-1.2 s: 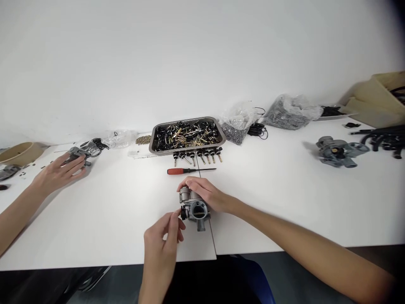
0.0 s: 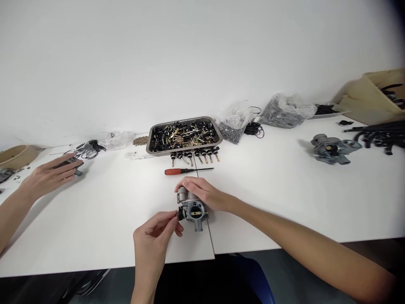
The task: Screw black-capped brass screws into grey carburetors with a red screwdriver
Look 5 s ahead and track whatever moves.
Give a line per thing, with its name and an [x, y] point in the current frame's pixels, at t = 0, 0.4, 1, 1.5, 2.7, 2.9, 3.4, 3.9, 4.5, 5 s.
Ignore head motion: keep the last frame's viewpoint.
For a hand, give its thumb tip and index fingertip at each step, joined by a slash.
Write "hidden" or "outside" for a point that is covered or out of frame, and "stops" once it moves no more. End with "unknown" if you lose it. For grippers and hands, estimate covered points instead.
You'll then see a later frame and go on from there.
red-handled screwdriver: [184, 171] [184, 171] [184, 171] [183, 171] [96, 151] [98, 155] [100, 155] [102, 155] [105, 155] [107, 153]
left hand: [177, 216]/[177, 213] [179, 218]/[181, 215] [167, 208]/[167, 204] [180, 177]/[181, 172] [100, 151]/[97, 150] [100, 153]/[96, 152] [102, 155]/[99, 154] [103, 155]/[100, 155] [106, 155]/[103, 154] [108, 155]/[104, 154]
right hand: [183, 182]/[177, 194] [183, 181]/[177, 193] [187, 178]/[176, 189] [189, 173]/[178, 182] [191, 144]/[190, 144] [188, 139]/[191, 138] [189, 143]/[191, 143] [187, 138]/[183, 140] [194, 186]/[191, 195] [206, 205]/[205, 215]

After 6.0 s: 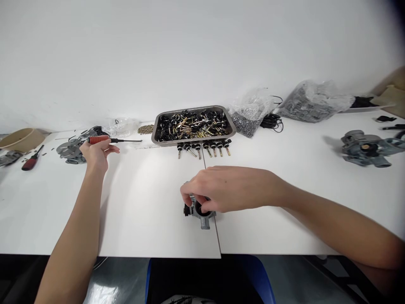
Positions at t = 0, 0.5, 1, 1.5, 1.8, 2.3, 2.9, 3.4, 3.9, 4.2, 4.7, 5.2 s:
red-handled screwdriver: [111, 140] [112, 140] [105, 137] [97, 128] [145, 141] [163, 150] [166, 152] [167, 153] [168, 154] [172, 148] [173, 131] [174, 155]
left hand: [111, 141]/[108, 140] [112, 142]/[109, 140] [107, 138]/[104, 136] [96, 129]/[96, 125] [139, 142]/[142, 136] [159, 150]/[160, 146] [162, 152]/[163, 147] [164, 154]/[165, 149] [165, 155]/[165, 149] [177, 150]/[176, 143] [179, 146]/[183, 134] [192, 181]/[190, 176]
right hand: [210, 203]/[196, 207] [204, 210]/[196, 199] [200, 196]/[198, 192] [199, 168]/[199, 170] [196, 170]/[198, 166] [196, 171]/[196, 168] [198, 171]/[200, 173] [200, 173]/[203, 175] [201, 172]/[206, 175] [200, 174]/[205, 176] [202, 197]/[203, 184] [205, 200]/[201, 194]

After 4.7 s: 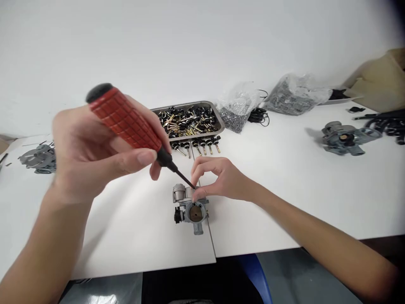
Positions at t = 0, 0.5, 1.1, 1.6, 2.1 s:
red-handled screwdriver: [142, 135] [145, 168] [161, 176] [174, 189] hidden
left hand: [154, 154]/[156, 139] [170, 200]/[169, 192] unknown
right hand: [191, 204]/[192, 188] [195, 205]/[191, 199] [198, 205]/[191, 203] stops

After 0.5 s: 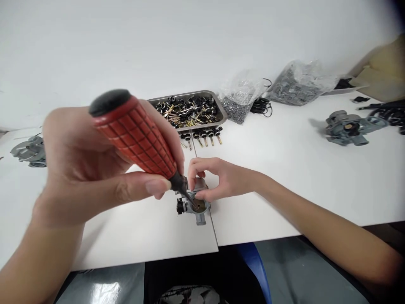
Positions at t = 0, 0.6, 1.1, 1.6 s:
red-handled screwdriver: [151, 149] [170, 157] hidden hidden

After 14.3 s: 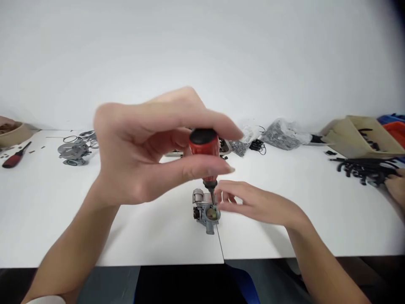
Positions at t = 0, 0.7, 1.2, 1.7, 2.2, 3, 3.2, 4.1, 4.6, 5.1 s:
grey carburetor: [207, 211] [244, 196] hidden hidden hidden [327, 180] stops
red-handled screwdriver: [206, 160] [177, 145] [188, 139] [188, 168] [182, 173] [195, 169] stops
grey carburetor: [75, 152] [75, 152] [75, 152] [75, 152] [75, 152] [75, 152] [77, 151] [172, 162] [192, 191] [193, 194]
right hand: [214, 206]/[214, 206] [256, 197]/[245, 191] unknown

